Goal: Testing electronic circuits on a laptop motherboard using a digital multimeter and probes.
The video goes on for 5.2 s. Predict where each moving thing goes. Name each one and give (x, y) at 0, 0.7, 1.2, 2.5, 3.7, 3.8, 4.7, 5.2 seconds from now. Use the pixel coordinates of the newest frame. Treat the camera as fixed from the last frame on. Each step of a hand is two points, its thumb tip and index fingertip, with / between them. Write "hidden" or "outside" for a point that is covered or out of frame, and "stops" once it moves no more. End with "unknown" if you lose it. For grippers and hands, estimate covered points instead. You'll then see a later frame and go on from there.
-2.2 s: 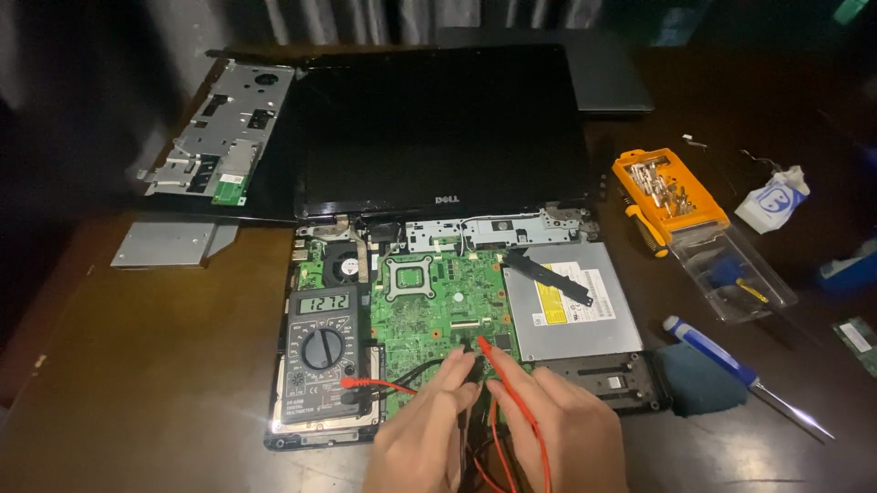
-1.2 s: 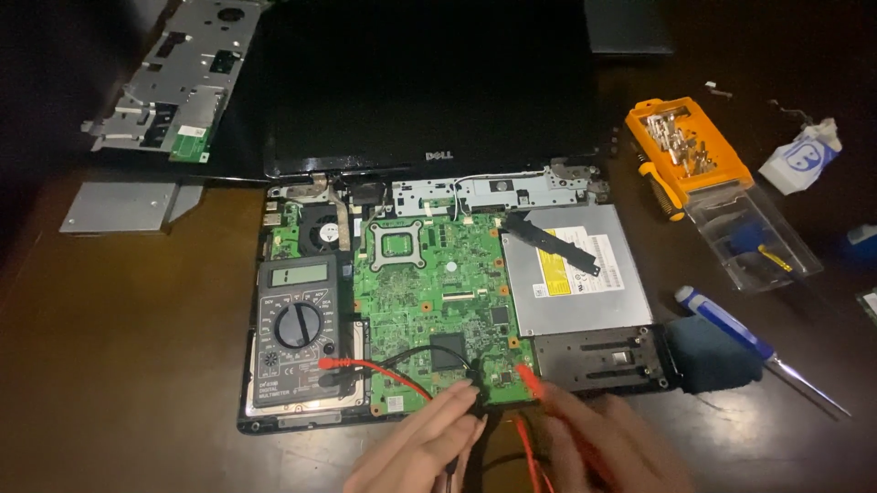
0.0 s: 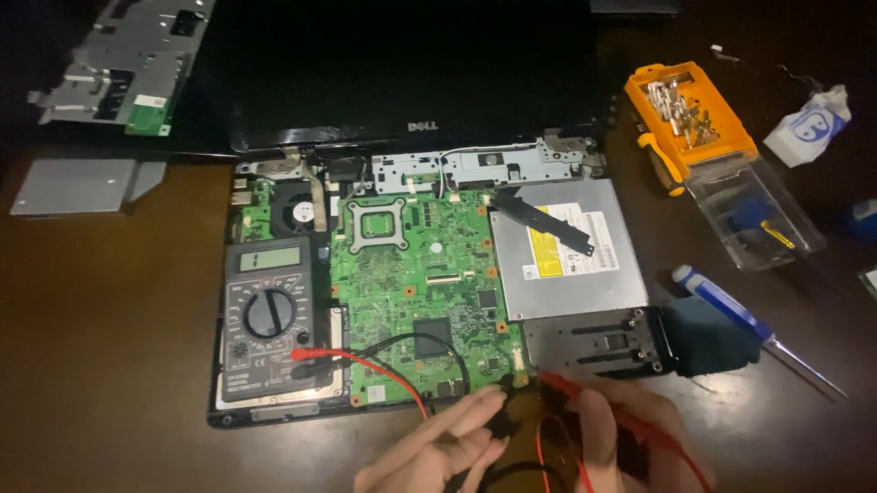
black multimeter probe: (482, 415) (504, 415) (503, 416) (490, 400) stops
left hand: (561, 338)/(567, 288) (569, 337)/(572, 308) (592, 332)/(592, 313) (496, 424)/(514, 415) (506, 413)/(508, 397) (505, 414)/(510, 400) (503, 420)/(510, 421) (503, 420)/(506, 432)
right hand: (524, 408)/(517, 383) (560, 388)/(551, 371) (567, 393)/(559, 380) (586, 384)/(567, 376) (584, 379)/(567, 374) (585, 379)/(565, 371) (587, 378)/(571, 382) (588, 379)/(572, 381)

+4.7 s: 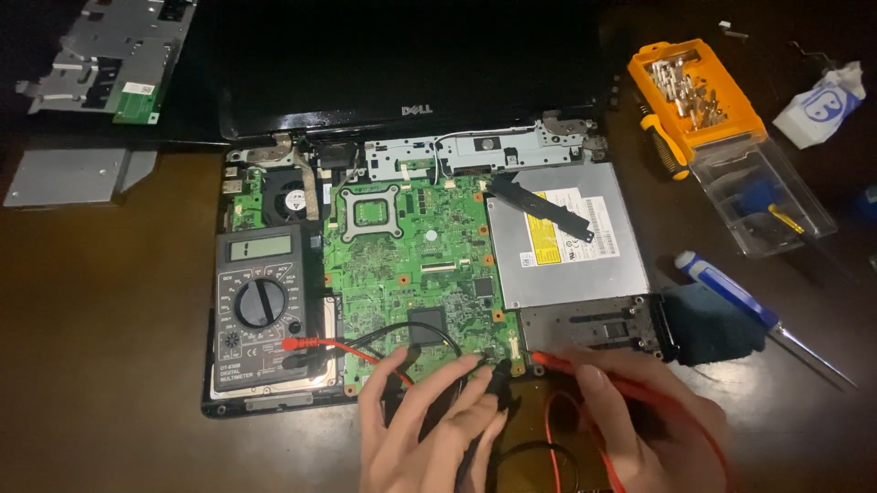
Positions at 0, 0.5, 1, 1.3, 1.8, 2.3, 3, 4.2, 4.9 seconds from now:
red multimeter probe: (581, 373) (581, 373) (582, 376) (583, 375) (580, 375) (581, 375) (595, 378) (523, 409) (506, 390)
black multimeter probe: (484, 390) (485, 392) (488, 393) (486, 389) (488, 391) (488, 391) (461, 421) (444, 403) (440, 391)
left hand: (496, 407)/(503, 409) (496, 407)/(499, 419) (499, 410)/(501, 421) (503, 410)/(506, 406) (502, 409)/(503, 413) (502, 413)/(504, 412) (461, 446)/(463, 405) (435, 472)/(451, 400) (436, 422)/(456, 397)
right hand: (582, 365)/(567, 368) (584, 365)/(567, 368) (583, 368)/(568, 371) (582, 376)/(563, 362) (582, 376)/(566, 365) (580, 375)/(559, 363) (603, 370)/(588, 367) (535, 450)/(509, 383) (508, 405)/(489, 357)

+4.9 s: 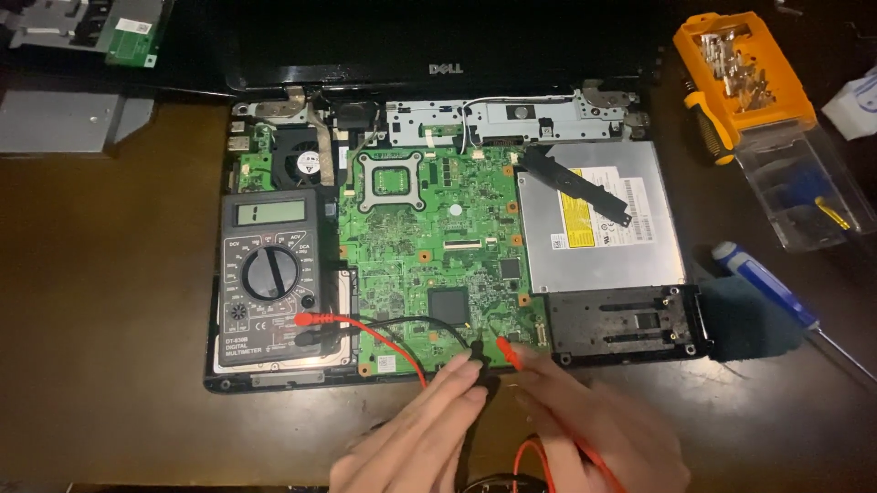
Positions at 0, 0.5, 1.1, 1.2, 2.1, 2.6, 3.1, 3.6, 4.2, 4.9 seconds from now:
right hand: (530, 393)/(510, 342) (532, 404)/(509, 356) (529, 400)/(512, 359) (528, 398)/(513, 357) (538, 381)/(522, 354) (538, 388)/(518, 358) (547, 383)/(522, 367) (547, 388)/(515, 371) (539, 388)/(519, 354) (538, 386)/(517, 367)

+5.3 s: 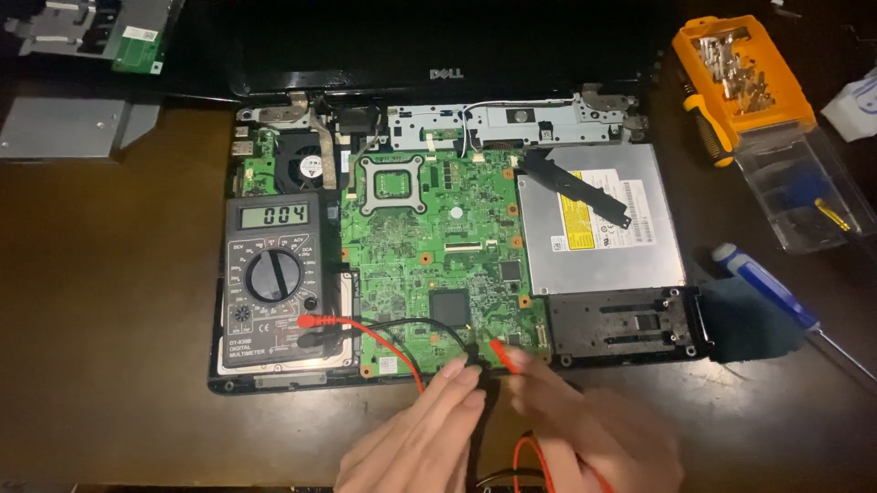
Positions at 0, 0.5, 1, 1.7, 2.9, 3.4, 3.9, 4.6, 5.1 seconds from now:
red multimeter probe: (519, 378) (503, 380) (503, 379) (554, 376) (538, 346) stops
black multimeter probe: (471, 381) (466, 377) (466, 376) (481, 361) (486, 350) stops
left hand: (468, 414)/(487, 392) (460, 425)/(481, 382) (446, 426)/(479, 379) (490, 434)/(497, 373) (499, 416)/(510, 361) (479, 393)/(511, 366) (482, 398)/(511, 357) (479, 400)/(512, 362) (474, 396)/(508, 361)
right hand: (534, 410)/(509, 357) (520, 387)/(496, 383) (524, 390)/(495, 383) (558, 417)/(533, 346) (548, 353)/(524, 338) (552, 343)/(529, 336) stops

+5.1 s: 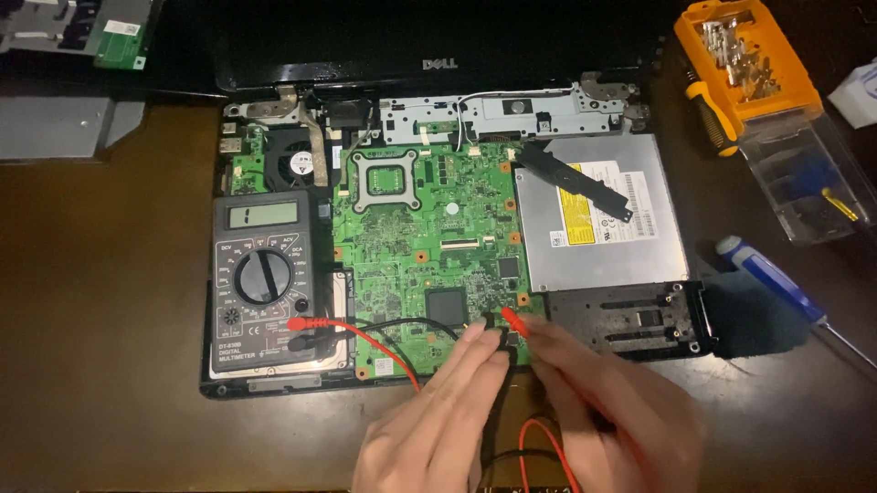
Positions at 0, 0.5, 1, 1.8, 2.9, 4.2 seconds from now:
red multimeter probe: (537, 346) (539, 345) (537, 347) (540, 344) (519, 344) (524, 345)
left hand: (473, 400)/(508, 362) (490, 418)/(511, 361) (482, 402)/(503, 352) (489, 408)/(508, 358) (479, 399)/(501, 347) (477, 396)/(503, 348)
right hand: (557, 341)/(525, 335) (554, 332)/(530, 333) (548, 339)/(521, 342) (559, 339)/(530, 343) (533, 349)/(516, 340) (540, 344)/(526, 340)

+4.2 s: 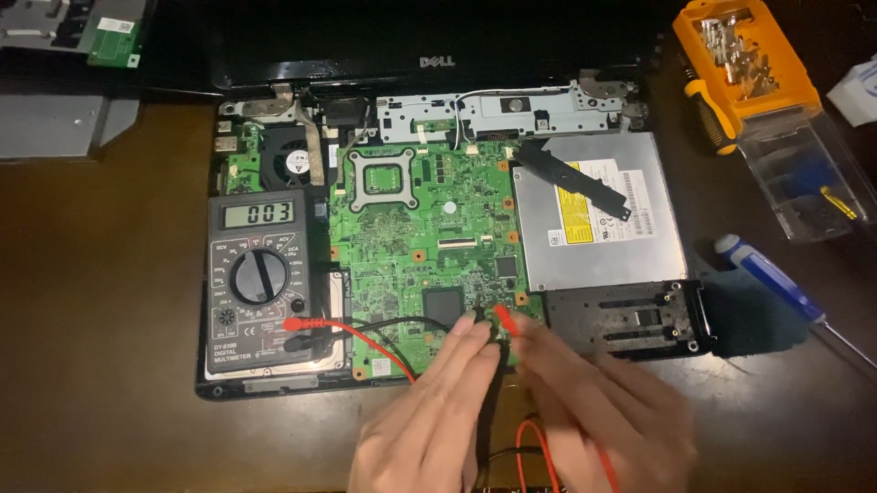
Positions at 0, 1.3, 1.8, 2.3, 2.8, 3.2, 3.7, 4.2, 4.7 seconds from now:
red multimeter probe: (522, 345) (536, 341) (536, 340) (536, 341) (538, 342) (539, 342) (540, 342) (541, 346) (523, 362)
black multimeter probe: (480, 344) (494, 346) (498, 342) (493, 342) (490, 341) (491, 342) (492, 342) (488, 345) (470, 382)
left hand: (474, 398)/(500, 349) (485, 413)/(511, 359) (491, 409)/(514, 354) (491, 405)/(510, 349) (448, 396)/(505, 343) (440, 400)/(505, 343) (473, 403)/(508, 343) (501, 426)/(512, 357) (466, 404)/(470, 371)
right hand: (538, 344)/(523, 340) (547, 330)/(531, 333) (548, 333)/(531, 332) (554, 334)/(532, 332) (550, 333)/(536, 327) (549, 338)/(535, 327) (546, 338)/(534, 328) (543, 336)/(540, 329) (530, 393)/(527, 350)

